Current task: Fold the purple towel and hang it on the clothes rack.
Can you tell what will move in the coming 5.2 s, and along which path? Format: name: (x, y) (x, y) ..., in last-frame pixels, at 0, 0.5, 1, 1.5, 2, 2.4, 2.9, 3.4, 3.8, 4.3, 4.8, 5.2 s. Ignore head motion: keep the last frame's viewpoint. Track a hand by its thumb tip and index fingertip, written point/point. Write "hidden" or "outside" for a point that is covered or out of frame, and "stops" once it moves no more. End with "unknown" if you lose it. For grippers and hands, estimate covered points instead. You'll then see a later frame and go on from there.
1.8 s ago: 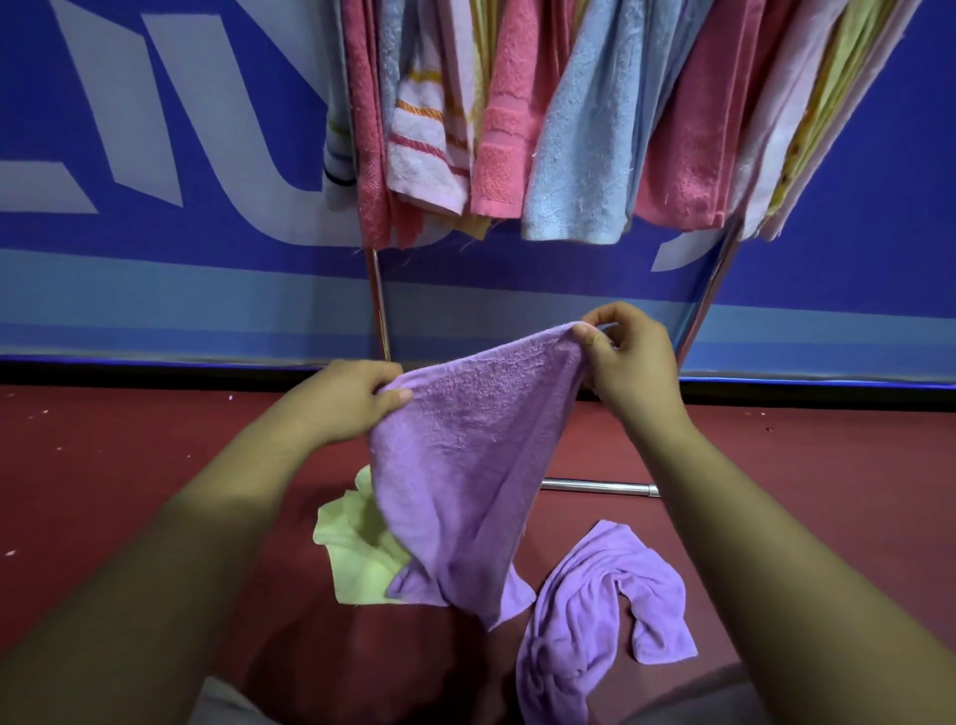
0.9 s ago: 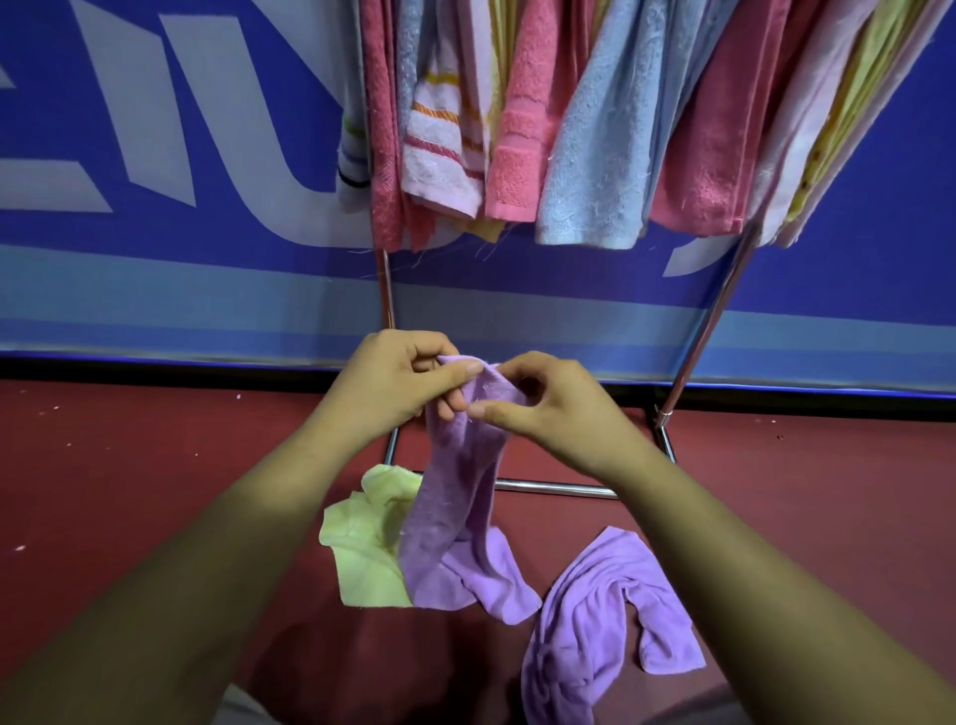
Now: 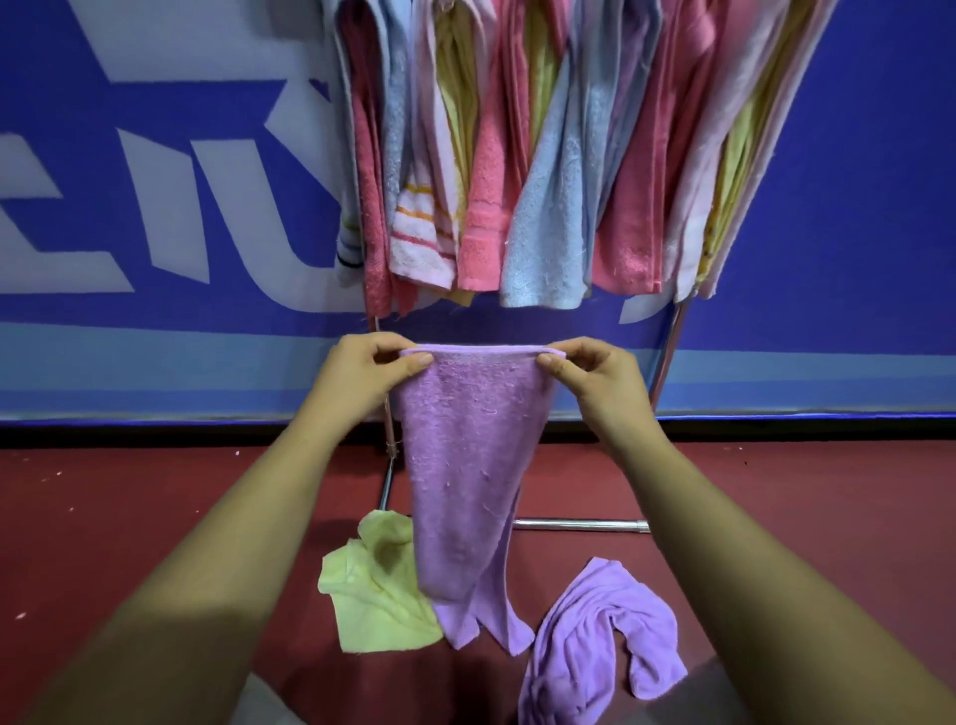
purple towel: (471, 478) (557, 297) (615, 349) (624, 338) (661, 355) (579, 338) (600, 330) (619, 315) (628, 329) (601, 332) (599, 335) (610, 345)
left hand: (429, 358)/(428, 360) outside outside/(518, 31) (585, 2)/outside outside outside outside outside outside outside (655, 31)/outside (632, 300)/(607, 271)
right hand: (542, 361)/(542, 359) outside outside outside outside outside outside outside outside outside outside outside

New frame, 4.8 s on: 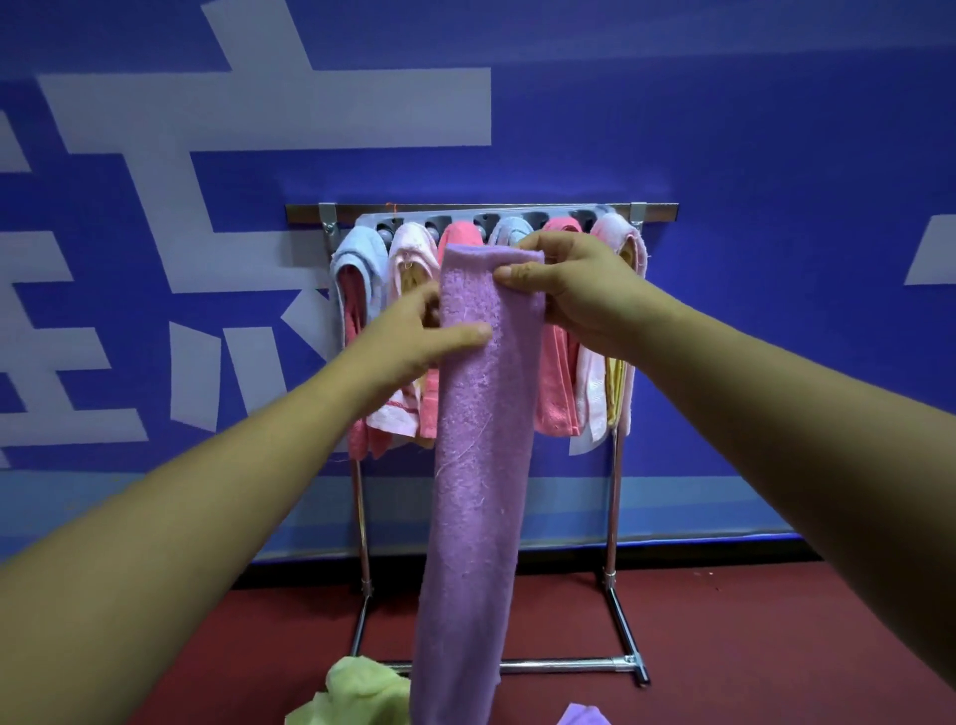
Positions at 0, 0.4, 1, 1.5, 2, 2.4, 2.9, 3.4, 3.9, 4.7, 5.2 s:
purple towel: (478, 486) (498, 489) (462, 496) (446, 506) (470, 489) (418, 471) (386, 397) (320, 335) (376, 335) (372, 343) (374, 346)
left hand: (489, 330)/(481, 301) (511, 459)/(504, 435) (462, 406)/(477, 399) (466, 424)/(494, 401) (450, 489)/(468, 482) (432, 396)/(461, 382) (332, 363)/(361, 363) (308, 238)/(311, 241) (353, 243)/(349, 255) (357, 240)/(372, 237) (368, 251)/(381, 252)
right hand: (498, 278)/(505, 271) (495, 286)/(501, 278) (572, 389)/(583, 388) (474, 406)/(484, 416) (529, 371)/(534, 386) (453, 387)/(439, 411) (432, 362)/(414, 352) (327, 248)/(348, 258) (371, 216)/(379, 203) (356, 289)/(372, 264) (376, 297)/(379, 311)

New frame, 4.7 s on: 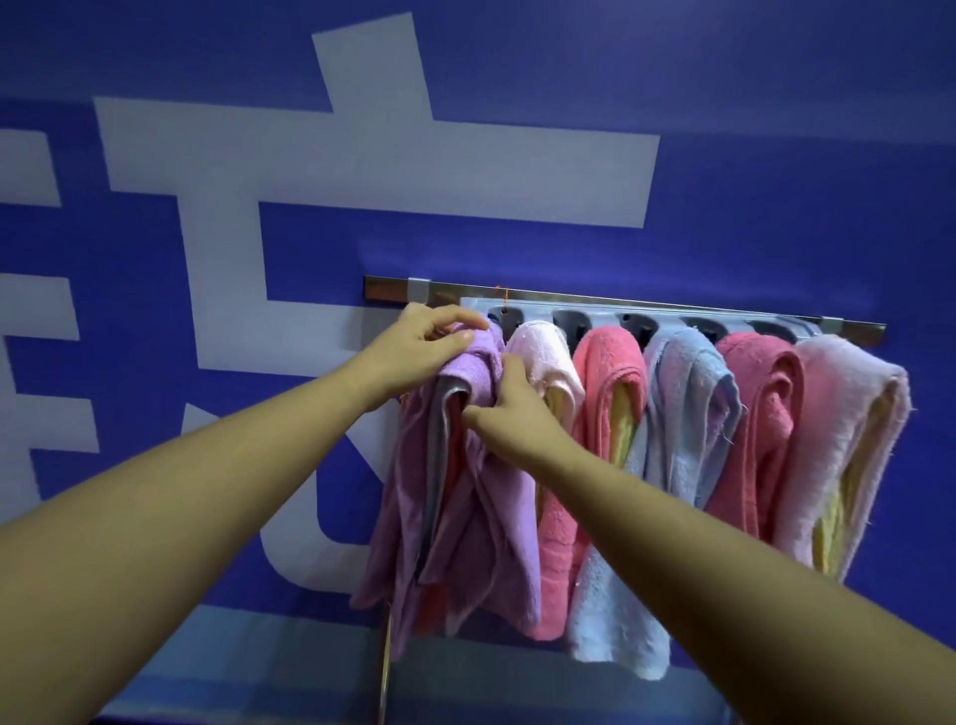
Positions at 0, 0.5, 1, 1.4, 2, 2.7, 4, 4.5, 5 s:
purple towel: (463, 478) (467, 483) (459, 480) (455, 469) (470, 569) stops
left hand: (476, 338)/(494, 334) (494, 358)/(503, 357) (468, 381)/(480, 382) (471, 375)/(483, 377) (473, 534)/(467, 494) outside outside outside outside
right hand: (463, 407)/(484, 369) (485, 419)/(488, 441) (482, 480)/(492, 449) (486, 536)/(480, 530) (512, 723)/(528, 677) outside outside outside outside

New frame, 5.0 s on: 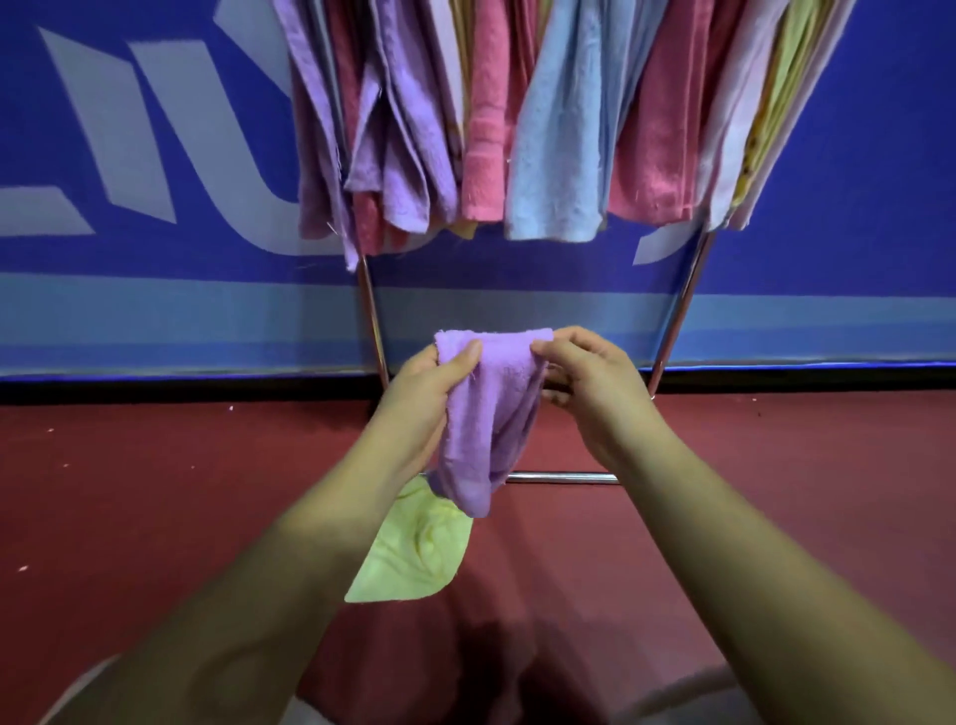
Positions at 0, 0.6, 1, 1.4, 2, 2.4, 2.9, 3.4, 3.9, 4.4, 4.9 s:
purple towel with woven band: (487, 411) (455, 485) (462, 415) (423, 474) (459, 418) (433, 484) (442, 455) (448, 452) (460, 441) (454, 471) (455, 471)
left hand: (483, 340)/(493, 341) (466, 373)/(482, 354) (427, 395)/(432, 387) (453, 370)/(473, 358) (392, 298)/(412, 297) (449, 351)/(439, 328) (456, 351)/(463, 351) (379, 397)/(361, 403) (438, 354)/(445, 332) (458, 353)/(439, 365) (456, 370)/(428, 379)
right hand: (531, 344)/(550, 357) (482, 367)/(485, 381) (526, 342)/(535, 344) (460, 393)/(456, 386) (502, 380)/(518, 379) (466, 363)/(477, 378) (470, 349)/(469, 362) (557, 306)/(559, 321) (554, 322)/(555, 312) (449, 397)/(464, 386) (485, 359)/(493, 374)

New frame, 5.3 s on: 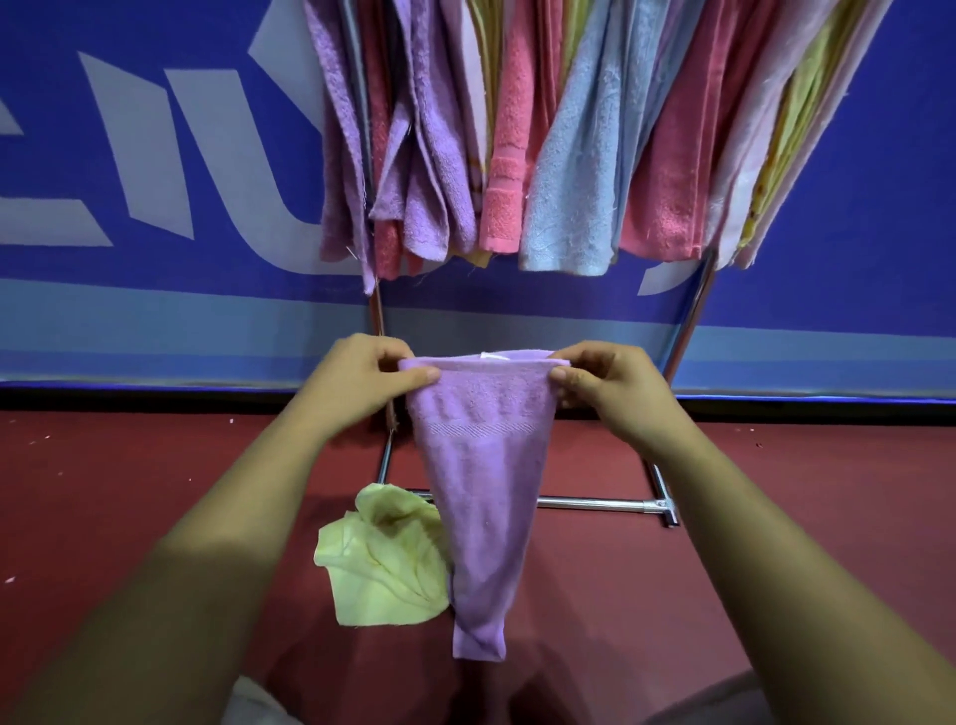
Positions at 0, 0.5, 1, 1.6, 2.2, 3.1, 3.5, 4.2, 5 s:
purple towel with woven band: (481, 486) (534, 414) (613, 299) (692, 307) (682, 384) (638, 312) (659, 292) (637, 344) (623, 327)
left hand: (436, 372)/(414, 388) (457, 188)/(460, 184) outside outside unknown
right hand: (555, 372)/(547, 374) (661, 193)/(667, 192) outside outside outside outside outside outside outside

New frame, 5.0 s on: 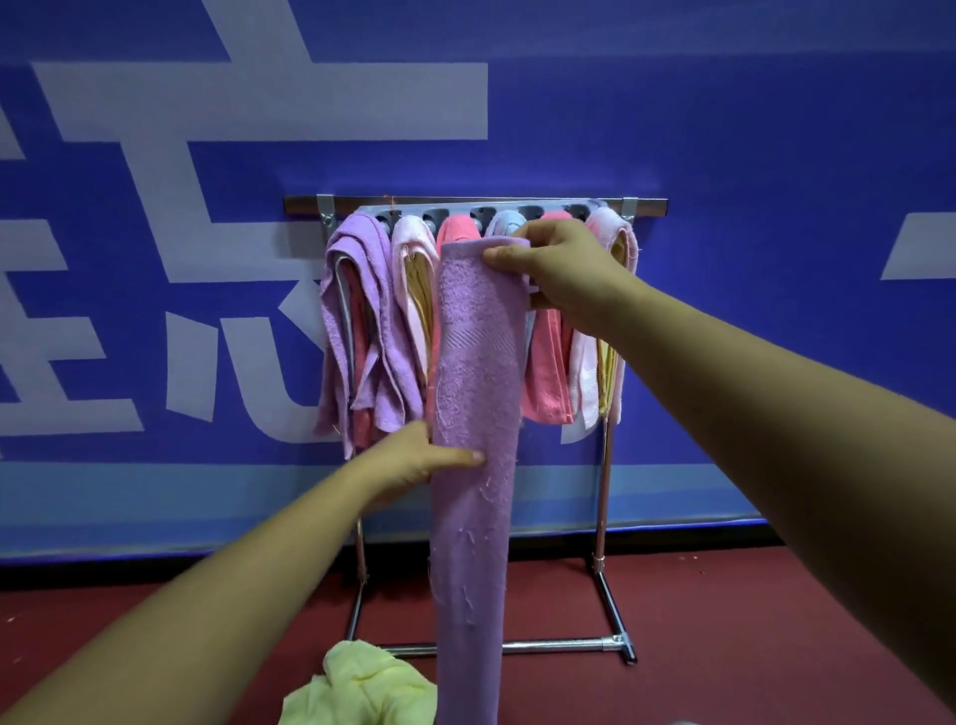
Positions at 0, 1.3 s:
purple towel with woven band: (475, 478) (456, 478)
left hand: (481, 463)/(484, 440) (451, 419)/(460, 428)
right hand: (489, 255)/(498, 264) (463, 374)/(480, 390)

